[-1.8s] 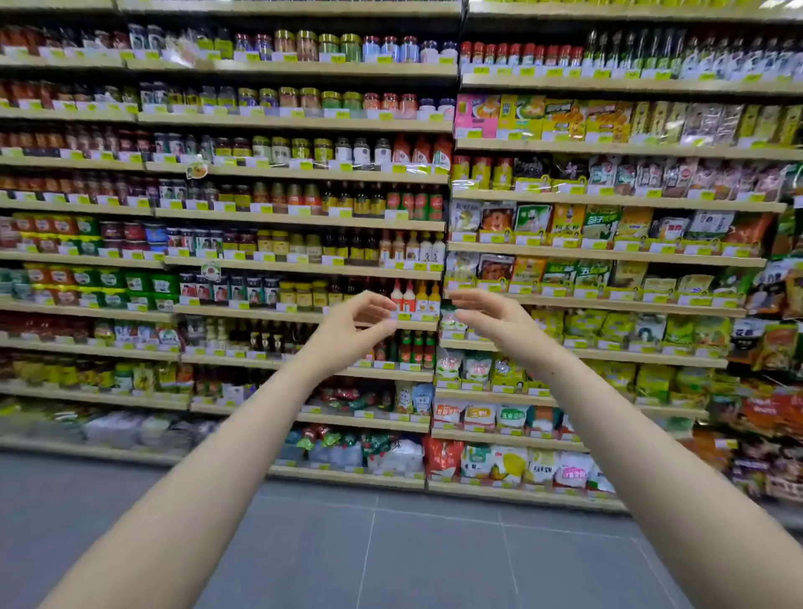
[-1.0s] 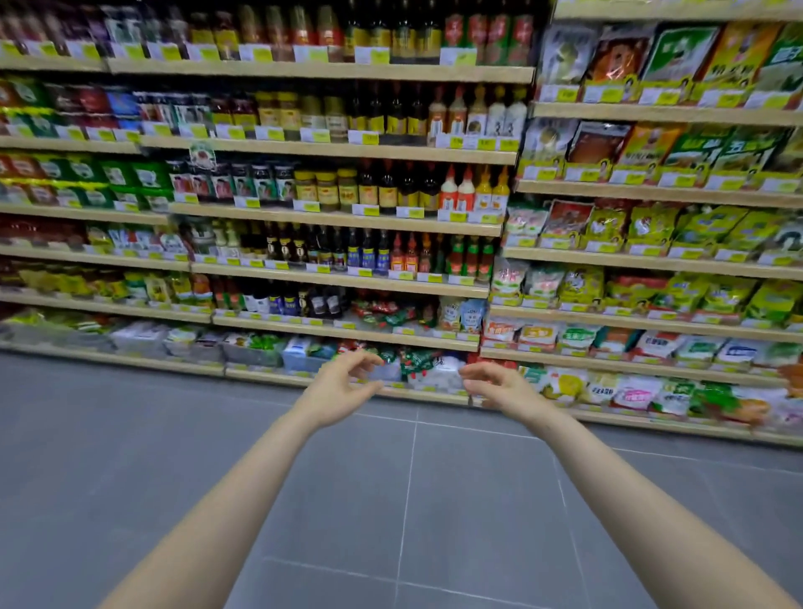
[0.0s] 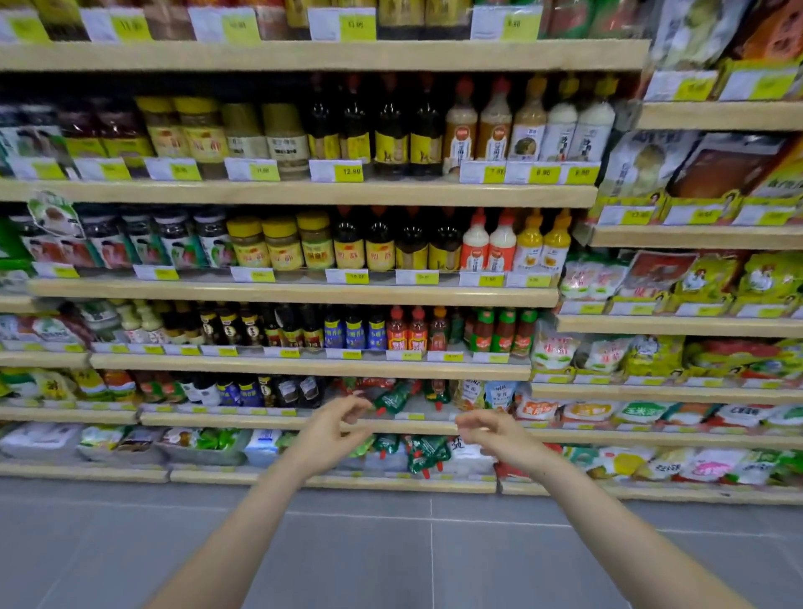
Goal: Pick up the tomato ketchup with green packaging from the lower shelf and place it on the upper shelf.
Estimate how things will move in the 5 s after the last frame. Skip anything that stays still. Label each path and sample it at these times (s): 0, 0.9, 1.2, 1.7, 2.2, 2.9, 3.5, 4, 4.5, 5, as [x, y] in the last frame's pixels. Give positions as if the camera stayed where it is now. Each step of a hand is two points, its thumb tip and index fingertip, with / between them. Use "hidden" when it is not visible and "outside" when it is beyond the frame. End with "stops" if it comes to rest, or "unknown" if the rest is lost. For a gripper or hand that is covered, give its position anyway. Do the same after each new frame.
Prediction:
green ketchup pouch: [437, 392] [437, 392] [437, 392] [437, 392] [432, 385] [431, 386] [432, 404] [438, 396] [429, 414] [424, 421]
left hand: [371, 426]/[374, 406] [387, 411]/[389, 398] [396, 410]/[394, 396] [394, 409]/[393, 400] [392, 411]/[394, 401] [394, 414]/[395, 403] [429, 416]/[437, 402] [437, 422]/[425, 391] [422, 434]/[435, 419] [423, 438]/[426, 425]
right hand: [457, 427]/[450, 419] [424, 414]/[420, 406] [425, 413]/[423, 405] [434, 405]/[436, 400] [427, 396]/[435, 392] [437, 403]/[439, 400] [439, 425]/[443, 406] [435, 401]/[438, 396] [430, 409]/[431, 397] [435, 395]/[427, 404]

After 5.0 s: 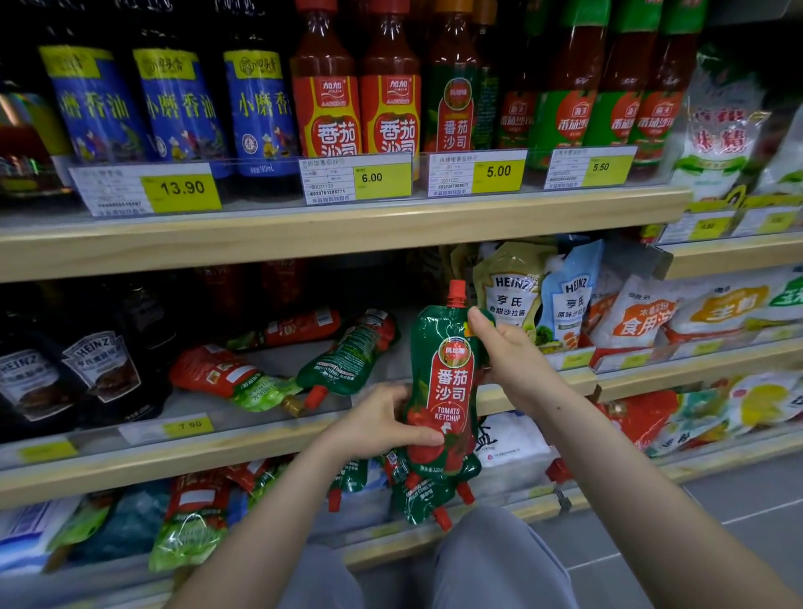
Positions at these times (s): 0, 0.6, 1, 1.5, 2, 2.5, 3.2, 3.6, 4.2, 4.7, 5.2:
green ketchup pouch: [447, 383] [452, 371] [448, 326] [418, 312] [426, 306] [423, 293] stops
green ketchup pouch: [348, 355] [348, 355] [348, 355] [348, 355] [348, 355] [339, 357] [346, 364] [354, 326] [365, 305] [366, 302] [362, 299]
left hand: [446, 436]/[446, 401] [451, 411]/[446, 385] [400, 384]/[380, 331] [328, 407]/[335, 362] [328, 412]/[334, 366] [325, 415]/[334, 365] [361, 377]/[341, 336] [368, 364]/[341, 332] [378, 327]/[352, 313] [376, 331]/[342, 308] [285, 410]/[264, 385]
right hand: [461, 311]/[442, 343] [453, 326]/[451, 317] [432, 338]/[440, 314] [406, 316]/[422, 293] [418, 323]/[444, 303] [415, 306]/[440, 293] [374, 381]/[360, 344] [360, 324]/[358, 322] [444, 348]/[440, 338] [445, 349]/[439, 345] [330, 382]/[330, 380]

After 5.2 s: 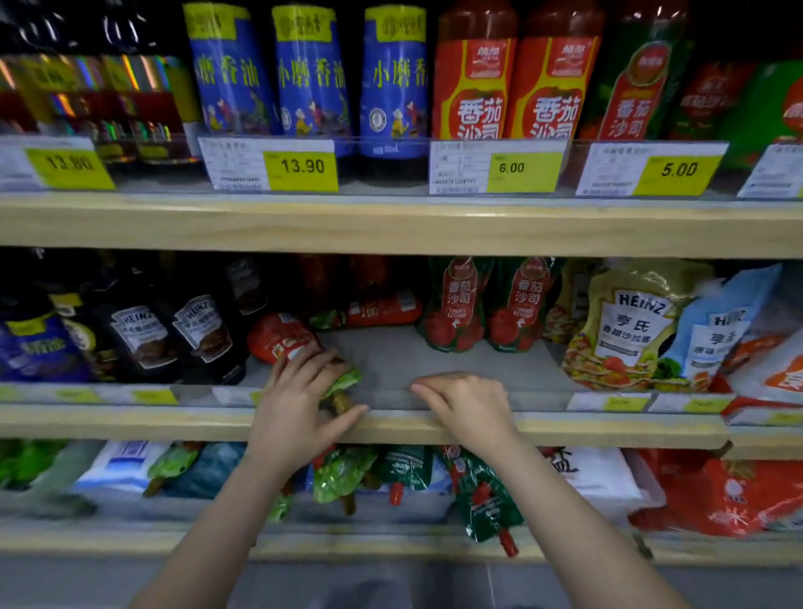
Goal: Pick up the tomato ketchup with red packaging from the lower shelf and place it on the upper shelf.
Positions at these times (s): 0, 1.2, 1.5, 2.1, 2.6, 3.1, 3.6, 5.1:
red ketchup pouch with green top: [374, 309] [377, 314] [382, 311] [310, 338] [370, 333] [374, 322] [379, 291] [382, 293]
red ketchup pouch with green top: [296, 352] [296, 352] [296, 352] [296, 352] [296, 352] [296, 352] [296, 352] [305, 332]
left hand: [364, 404]/[345, 372] [294, 405]/[293, 358] [294, 403]/[291, 358] [276, 406]/[278, 345] [377, 356]/[366, 322] [393, 354]/[336, 306] [396, 314]/[347, 286] [297, 290]/[296, 293]
right hand: [413, 383]/[410, 379] [334, 338]/[331, 310] [340, 317]/[336, 310] [331, 340]/[323, 331] [386, 298]/[384, 295] [454, 338]/[447, 334] [484, 370]/[486, 349] [414, 393]/[411, 391]

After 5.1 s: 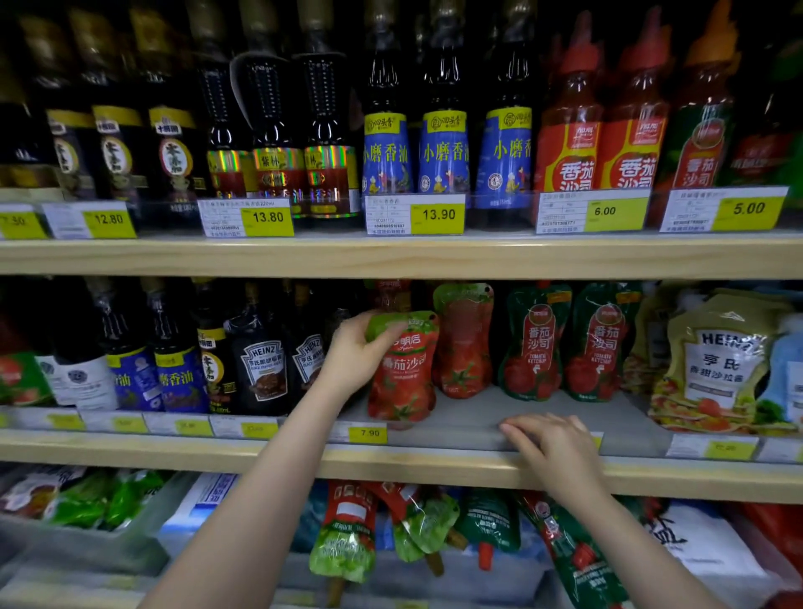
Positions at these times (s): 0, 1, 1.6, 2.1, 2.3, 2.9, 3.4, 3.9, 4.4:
red ketchup pouch with green top: [403, 365] [396, 335] stops
red ketchup pouch with green top: [257, 503] [257, 503] [257, 503] [257, 503] [257, 503] [257, 503] [257, 503] [251, 500] [226, 505]
left hand: [403, 324]/[404, 326] [413, 361]/[372, 340] [432, 460]/[411, 420] [431, 459]/[415, 414] [434, 457]/[416, 416] [427, 470]/[417, 419] [238, 549]/[230, 515] [231, 581]/[211, 516] [228, 596]/[211, 511]
right hand: [506, 428]/[501, 427] [501, 417]/[497, 418] [505, 438]/[500, 420] [498, 430]/[502, 428] [500, 430]/[502, 431] [500, 441]/[503, 430] [314, 574]/[308, 535] [257, 519]/[239, 495] [244, 530]/[230, 510]

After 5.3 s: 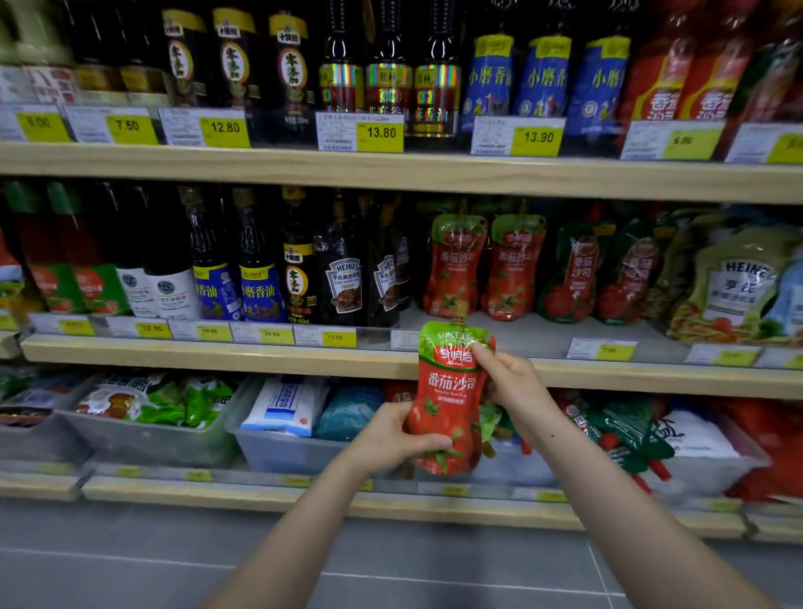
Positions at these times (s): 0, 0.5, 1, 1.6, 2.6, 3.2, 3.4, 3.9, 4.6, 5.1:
red ketchup pouch with green top: [449, 398] [479, 386] [467, 268] [460, 279] [452, 266] stops
red ketchup pouch with green top: [411, 423] [411, 423] [411, 423] [411, 423] [411, 423] [411, 423] [412, 413] [401, 406] [487, 377] [497, 400]
left hand: [451, 443]/[446, 419] [478, 420]/[463, 398] [390, 368]/[376, 319] [389, 368]/[374, 321] [389, 370]/[374, 323] [403, 512]/[422, 450] [406, 487]/[424, 446] [413, 381]/[390, 370] [489, 417]/[471, 368] [495, 454]/[484, 412]
right hand: [466, 344]/[453, 364] [469, 400]/[477, 375] [463, 286]/[473, 255] [447, 306]/[482, 287] [455, 289]/[479, 272] [499, 355]/[502, 331] [501, 356]/[503, 330] [505, 356]/[504, 328] [487, 373]/[486, 361] [526, 327]/[511, 339]

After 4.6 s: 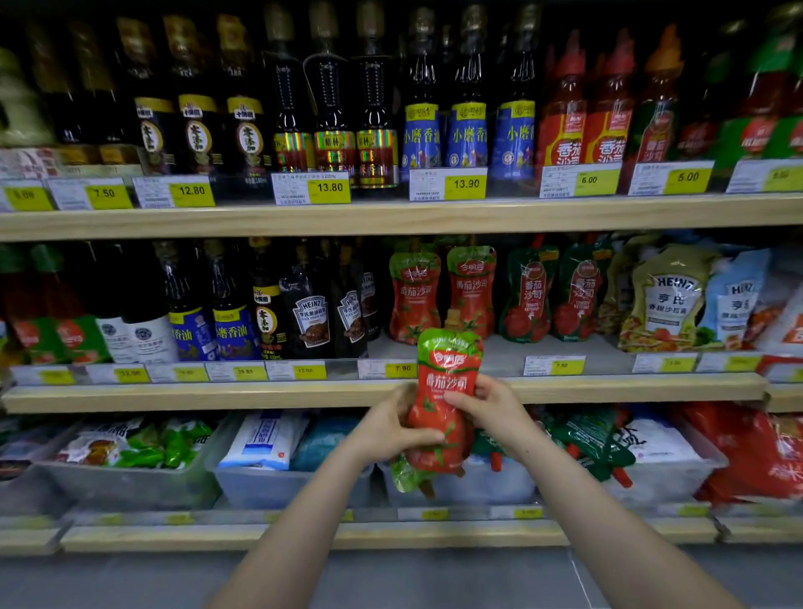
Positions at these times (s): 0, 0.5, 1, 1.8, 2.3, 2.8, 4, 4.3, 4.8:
red ketchup pouch with green top: [442, 399] [453, 420] [460, 428] [485, 298] [480, 310] [480, 308] [472, 295] stops
left hand: [445, 437]/[430, 392] [455, 472]/[446, 433] [469, 475]/[457, 437] [429, 384]/[406, 361] [428, 387]/[402, 359] [428, 384]/[404, 358] [429, 384]/[405, 359] [461, 385]/[435, 358] [532, 389]/[492, 352]
right hand: [441, 396]/[441, 384] [474, 350]/[463, 362] [452, 358]/[462, 362] [483, 295]/[485, 278] [476, 305]/[481, 293] [463, 337]/[500, 324] [518, 360]/[525, 347] [532, 372]/[531, 350] [556, 374]/[540, 347]

